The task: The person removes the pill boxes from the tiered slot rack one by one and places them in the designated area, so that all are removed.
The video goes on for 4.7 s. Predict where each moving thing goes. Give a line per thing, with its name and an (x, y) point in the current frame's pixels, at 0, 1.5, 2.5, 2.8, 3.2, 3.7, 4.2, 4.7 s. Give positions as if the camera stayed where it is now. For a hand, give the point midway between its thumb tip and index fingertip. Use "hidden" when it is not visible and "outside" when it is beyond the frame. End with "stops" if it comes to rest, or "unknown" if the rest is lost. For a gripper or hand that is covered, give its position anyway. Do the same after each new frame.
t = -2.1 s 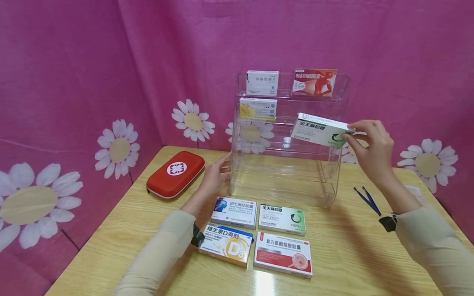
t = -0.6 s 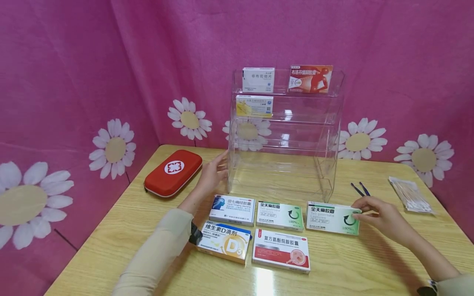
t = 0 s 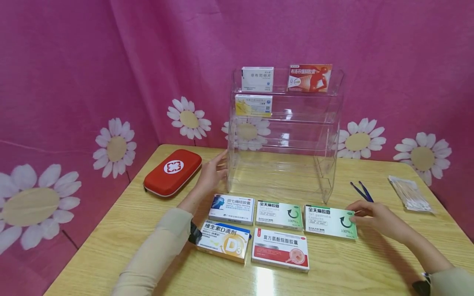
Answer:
white and yellow pill box: (253, 105) (253, 105) (252, 105) (258, 104) (271, 96) (300, 106) (338, 141) (369, 180)
right hand: (345, 212) (299, 122) (273, 103) (278, 102) (291, 97) (323, 107) (363, 141) (392, 180)

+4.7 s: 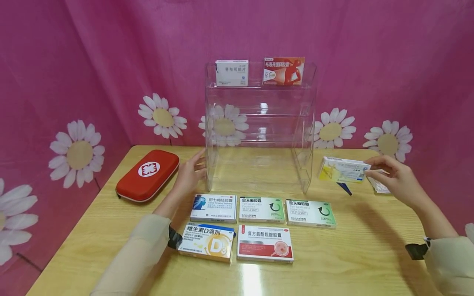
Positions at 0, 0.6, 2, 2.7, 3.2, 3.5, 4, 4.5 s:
white and yellow pill box: (344, 170) (353, 193) (358, 212) stops
right hand: (364, 169) (370, 187) (368, 202) (365, 182) (336, 122) (320, 90) (306, 64) (298, 66)

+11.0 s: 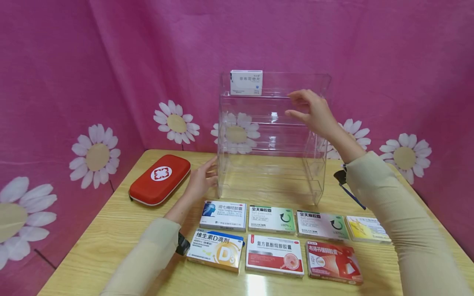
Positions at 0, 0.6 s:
right hand: (288, 107) (263, 80)

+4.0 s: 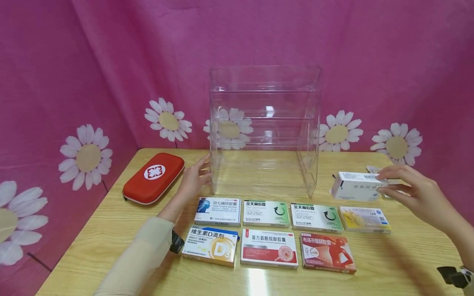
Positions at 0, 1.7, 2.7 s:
small white pill box: (358, 187) hidden (380, 250)

